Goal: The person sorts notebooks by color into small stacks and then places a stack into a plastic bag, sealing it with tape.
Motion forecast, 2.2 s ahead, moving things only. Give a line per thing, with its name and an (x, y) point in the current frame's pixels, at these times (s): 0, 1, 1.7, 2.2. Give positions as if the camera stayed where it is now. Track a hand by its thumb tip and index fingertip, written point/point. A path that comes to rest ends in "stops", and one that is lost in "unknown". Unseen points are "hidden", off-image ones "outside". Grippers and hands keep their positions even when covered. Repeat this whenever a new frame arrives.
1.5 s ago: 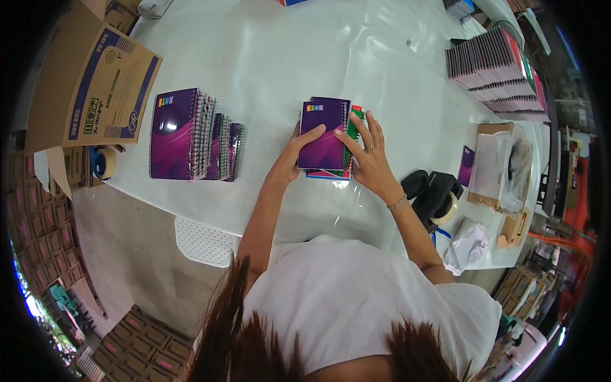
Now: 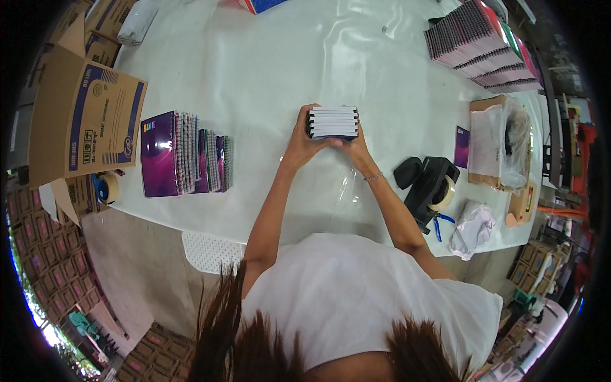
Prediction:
small stack of mixed-color spiral notebooks: (333, 123) (333, 126) (337, 136) (342, 121)
left hand: (344, 144)/(322, 109) (342, 135)/(323, 105) (343, 135)/(326, 119) (325, 109)/(302, 92)
right hand: (330, 139)/(341, 110) (338, 146)/(341, 111) (347, 143)/(342, 131) (348, 131)/(357, 111)

